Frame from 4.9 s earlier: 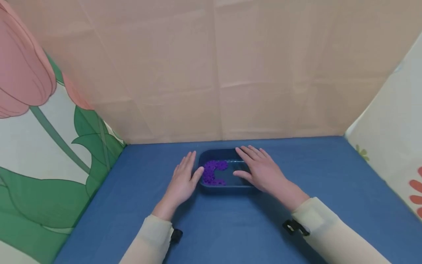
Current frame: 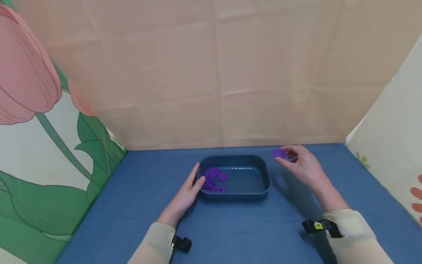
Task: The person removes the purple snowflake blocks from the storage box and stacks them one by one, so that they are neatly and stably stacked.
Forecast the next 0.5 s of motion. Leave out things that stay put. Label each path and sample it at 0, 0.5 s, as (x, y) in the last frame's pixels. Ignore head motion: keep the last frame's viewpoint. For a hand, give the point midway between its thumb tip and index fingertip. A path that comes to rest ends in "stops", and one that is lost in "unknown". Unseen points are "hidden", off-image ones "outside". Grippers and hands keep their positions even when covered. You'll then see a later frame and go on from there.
purple snowflake block: (280, 154) (286, 162)
right hand: (287, 156) (294, 163)

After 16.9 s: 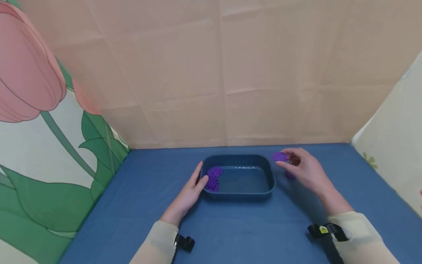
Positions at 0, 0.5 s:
purple snowflake block: (280, 157) (292, 161)
right hand: (288, 159) (300, 161)

